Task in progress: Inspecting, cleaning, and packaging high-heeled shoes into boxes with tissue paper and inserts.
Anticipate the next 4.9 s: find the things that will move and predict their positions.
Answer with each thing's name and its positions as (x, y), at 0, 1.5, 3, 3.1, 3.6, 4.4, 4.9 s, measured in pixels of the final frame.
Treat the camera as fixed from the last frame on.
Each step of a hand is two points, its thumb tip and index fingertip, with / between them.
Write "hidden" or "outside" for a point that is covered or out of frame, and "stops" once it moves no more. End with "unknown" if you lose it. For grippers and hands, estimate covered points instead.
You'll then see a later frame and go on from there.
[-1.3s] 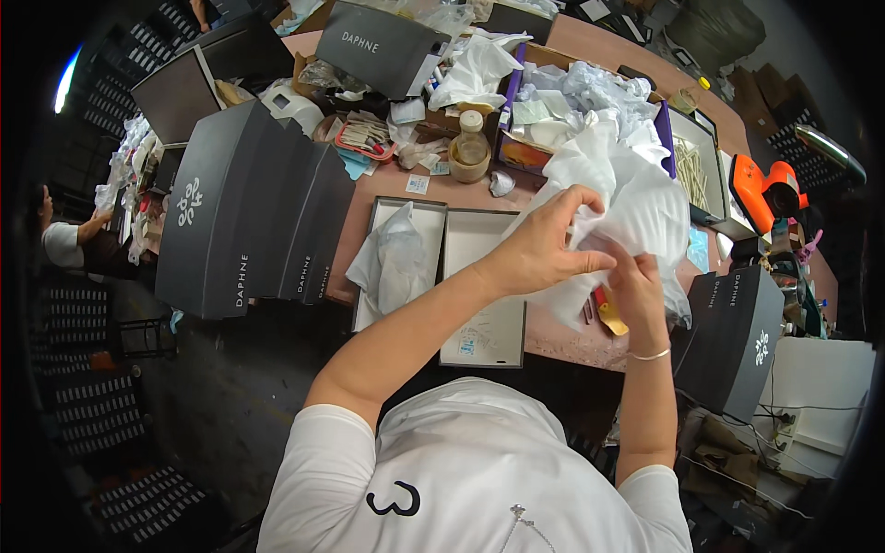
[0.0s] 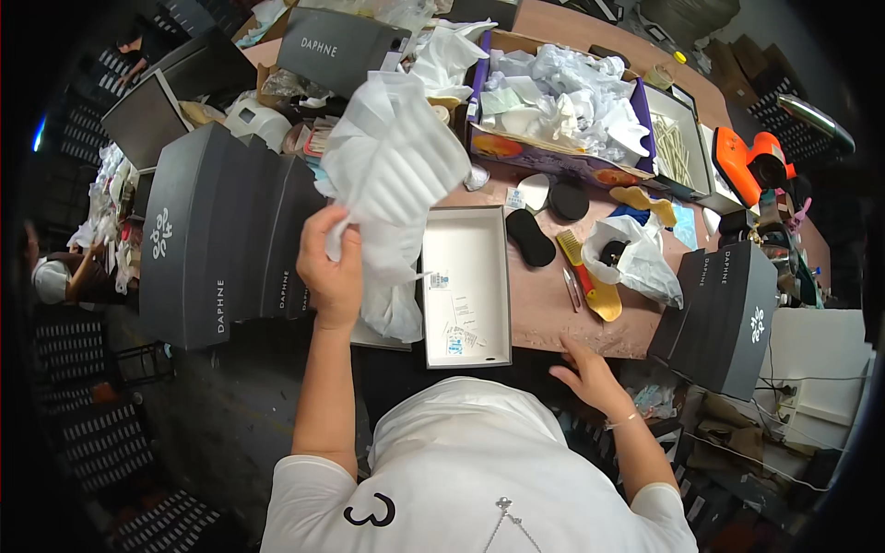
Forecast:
white foam wrapping sheet: (391, 163) (521, 253) (523, 272) (527, 273) (515, 277) (532, 282) (532, 282)
shoe wrapped in white bag: (391, 307) (347, 277) (440, 277) (448, 271) (438, 274) hidden hidden
left hand: (359, 231)/(347, 213) (434, 368)/(447, 354) (413, 311)/(418, 279) (401, 304)/(392, 271) (384, 292)/(384, 284) (462, 319)/(461, 280) (491, 292)/(498, 263)
right hand: (557, 377)/(563, 342) (383, 269)/(406, 261) (446, 324)/(457, 301) (449, 319)/(459, 289) (445, 322)/(452, 299) (557, 300)/(569, 279) (625, 256)/(639, 240)

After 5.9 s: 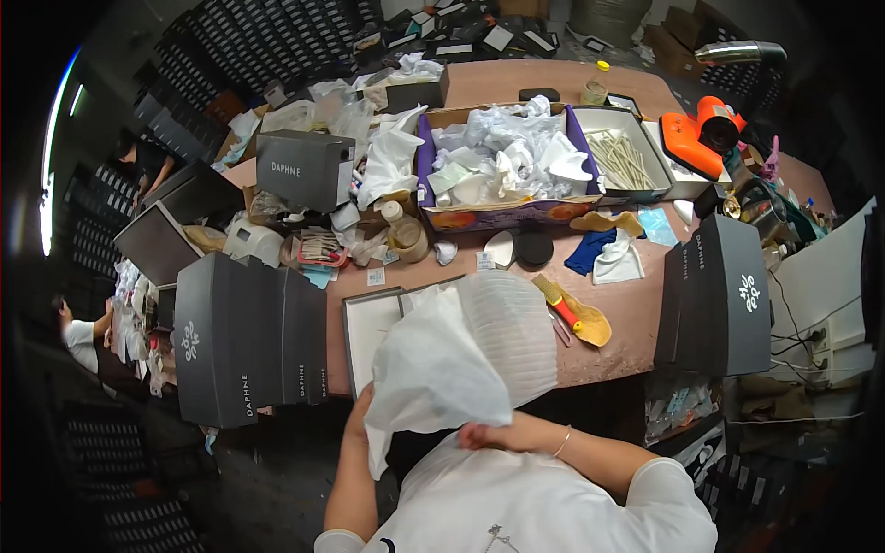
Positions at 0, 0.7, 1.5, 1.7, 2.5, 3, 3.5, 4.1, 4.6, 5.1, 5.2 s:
white foam wrapping sheet: (509, 332) (509, 332) (420, 336) (426, 336) hidden hidden hidden hidden hidden hidden hidden
shoe wrapped in white bag: (436, 373) (444, 330) hidden hidden hidden hidden hidden hidden hidden hidden hidden
grey shoebox base with white interior: (436, 297) (436, 297) (436, 297) (436, 297) (454, 355) (716, 276) (738, 277) stops
grey shoebox lid with white logo: (371, 332) (371, 332) (375, 357) (351, 342) (453, 345) (760, 273) (774, 270) stops
grey shoebox base with white interior: (260, 337) (260, 337) (260, 337) (260, 337) (260, 337) (260, 337) (269, 330) (438, 360) stops
grey shoebox lid with white logo: (203, 339) (203, 339) (203, 339) (203, 339) (203, 339) (203, 339) (223, 341) (439, 350) (376, 361) (368, 354) (368, 354)
white paper toe stuffing: hidden hidden hidden hidden hidden hidden hidden hidden (444, 364) (439, 326) (433, 335)
left hand: (386, 387)/(391, 368) (444, 342)/(442, 333) (416, 395)/(408, 389) (364, 398)/(368, 396) (420, 359)/(430, 356) (500, 410)/(501, 349) (202, 348)/(199, 346) (410, 356)/(409, 353) (343, 352)/(326, 337) (400, 365)/(420, 364) (410, 377)/(425, 365)
right hand: (478, 428)/(460, 422) (450, 369)/(461, 340) (443, 386)/(436, 349) (446, 387)/(441, 354) (478, 355)/(494, 320) (790, 284)/(790, 277) (485, 344)/(470, 311) (471, 365)/(475, 350) (465, 406)/(455, 389) (465, 437)/(463, 421) (451, 446)/(449, 431)

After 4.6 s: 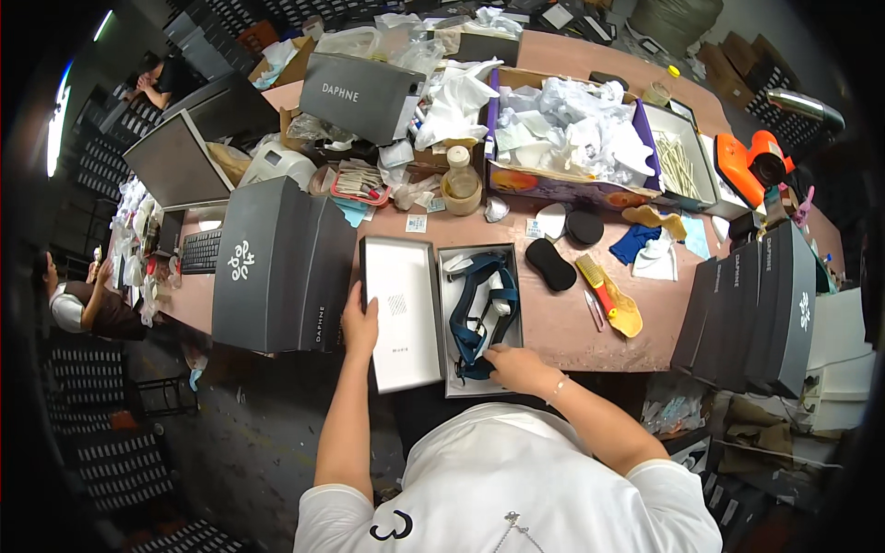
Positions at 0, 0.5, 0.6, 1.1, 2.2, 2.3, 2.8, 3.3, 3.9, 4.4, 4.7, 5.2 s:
teal high-heeled sandal: (473, 325) (490, 326) (483, 333) (455, 333) (464, 334) (467, 341) (427, 346) (372, 281) (378, 286) stops
teal high-heeled sandal: (498, 281) (498, 281) (498, 281) (498, 281) (498, 281) (498, 281) (498, 281) (470, 287) (359, 333) (414, 306) (476, 309) (474, 324)
white paper toe stuffing: (478, 328) (494, 287) (489, 295) (484, 307) (461, 355) (457, 373) (408, 340) (369, 311) (377, 317) stops
small white paper wad: (456, 264) (456, 264) (456, 264) (456, 264) (456, 264) (456, 264) (456, 264) (456, 264) (456, 264) (487, 308) (486, 217) hidden
left hand: (372, 297)/(356, 278) (440, 321)/(458, 324) (450, 335)/(464, 325) (471, 341)/(447, 307) (454, 331)/(479, 325) (457, 335)/(482, 329) (413, 349)/(441, 350) (428, 294)/(423, 285) (328, 326)/(346, 307) (397, 320)/(406, 311) (474, 320)/(475, 316) (474, 331)/(473, 331)
right hand: (493, 375)/(485, 356) (506, 409)/(507, 391) (495, 417)/(495, 400) (449, 403)/(438, 387) (494, 374)/(469, 350) (495, 390)/(468, 368) (410, 426)/(421, 406) (458, 345)/(463, 330) (473, 347)/(474, 305) (489, 312)/(485, 311) (495, 222)/(487, 218) (564, 152)/(568, 134)

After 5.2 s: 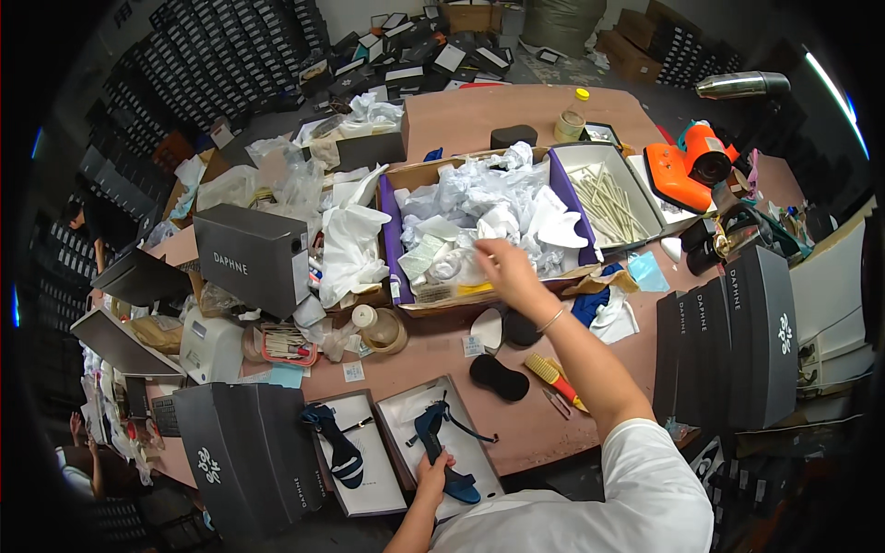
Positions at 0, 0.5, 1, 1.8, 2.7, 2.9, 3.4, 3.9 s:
teal high-heeled sandal: (441, 451) (438, 453) (443, 449) (439, 427) stops
crumpled white tissue paper: (499, 225) (506, 231) (502, 317) (463, 473) (472, 471) (478, 489) (455, 488) (448, 447)
left hand: (445, 450)/(445, 447) (443, 450)/(442, 448) (453, 460)/(422, 439) (460, 462)/(453, 444) (414, 469)/(420, 462) (428, 468)/(431, 464) (444, 486)/(439, 469) (380, 466)/(388, 456)
right hand: (482, 261)/(481, 237) (512, 244)/(517, 239) (507, 310)/(500, 291) (465, 455)/(461, 442) (517, 442)/(514, 437) (505, 463)/(501, 435) (472, 476)/(476, 473) (492, 442)/(492, 445)

